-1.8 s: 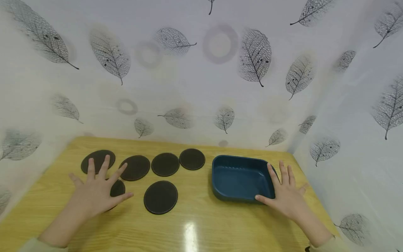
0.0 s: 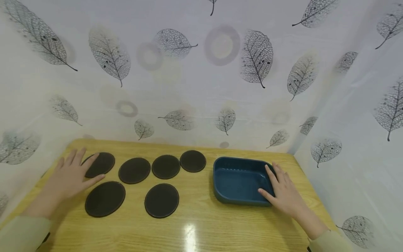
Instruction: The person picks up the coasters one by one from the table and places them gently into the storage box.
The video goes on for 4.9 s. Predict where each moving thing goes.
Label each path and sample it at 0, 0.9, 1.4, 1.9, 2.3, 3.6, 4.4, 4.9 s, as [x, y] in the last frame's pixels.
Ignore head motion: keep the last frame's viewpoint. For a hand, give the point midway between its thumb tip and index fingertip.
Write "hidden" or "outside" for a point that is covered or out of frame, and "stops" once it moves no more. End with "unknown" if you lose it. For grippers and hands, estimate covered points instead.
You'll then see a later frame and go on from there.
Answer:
round black coaster: [98, 165] [98, 165] [98, 165] [98, 164] [99, 163] [134, 157] [163, 160] [186, 164]
left hand: [101, 164] [105, 162] [111, 161] [110, 162] [111, 163] [144, 158] [173, 162] [194, 166]

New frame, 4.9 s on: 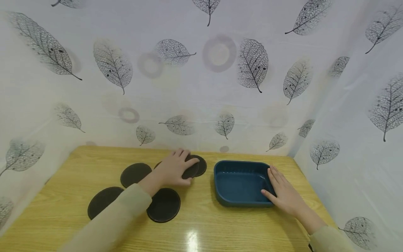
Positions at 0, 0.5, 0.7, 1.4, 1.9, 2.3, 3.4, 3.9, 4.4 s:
round black coaster: [186, 168] [207, 171] [215, 172] [234, 179] [233, 184] [231, 187] stops
left hand: [195, 170] [216, 175] [224, 176] [244, 184] [243, 189] [242, 187] [216, 178] [193, 175] [171, 178]

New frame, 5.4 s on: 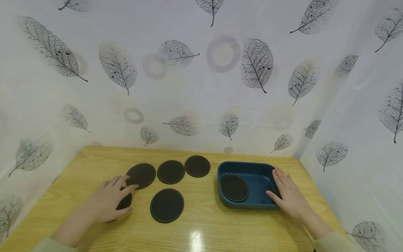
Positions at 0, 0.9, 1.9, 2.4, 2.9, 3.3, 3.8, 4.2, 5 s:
round black coaster: [113, 204] [113, 203] [114, 200] [127, 195] [146, 186] [164, 181] [186, 179] [200, 176] [230, 174]
left hand: [136, 197] [130, 205] [129, 203] [140, 196] [158, 189] [175, 185] [196, 184] [210, 181] [239, 181]

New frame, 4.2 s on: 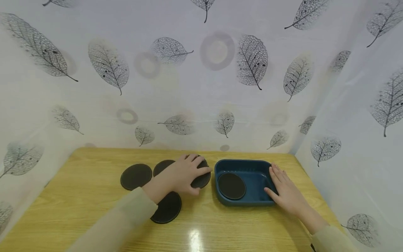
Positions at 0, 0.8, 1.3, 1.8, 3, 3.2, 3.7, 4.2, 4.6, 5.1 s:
round black coaster: [196, 176] [227, 172] [236, 176] [236, 183] [232, 186] stops
left hand: [207, 180] [236, 179] [247, 181] [246, 187] [231, 178] [223, 175] [198, 168] [176, 167] [163, 168] [152, 172]

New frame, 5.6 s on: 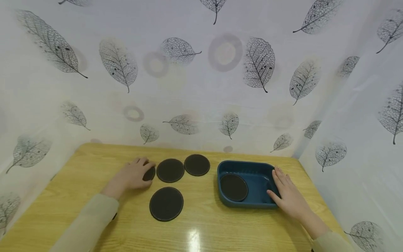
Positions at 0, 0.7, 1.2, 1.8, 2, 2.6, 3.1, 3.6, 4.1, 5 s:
round black coaster: [140, 174] [140, 173] [144, 171] [160, 166] [167, 167] [194, 172] [212, 174] [226, 176] [233, 179] [236, 184]
left hand: [153, 173] [152, 176] [155, 173] [170, 170] [178, 170] [204, 177] [221, 180] [234, 184] [242, 186] [247, 190]

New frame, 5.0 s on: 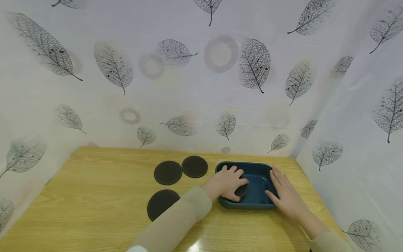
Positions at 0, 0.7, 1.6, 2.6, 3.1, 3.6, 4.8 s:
left hand: [245, 191] [240, 188] [226, 175] [206, 172] stops

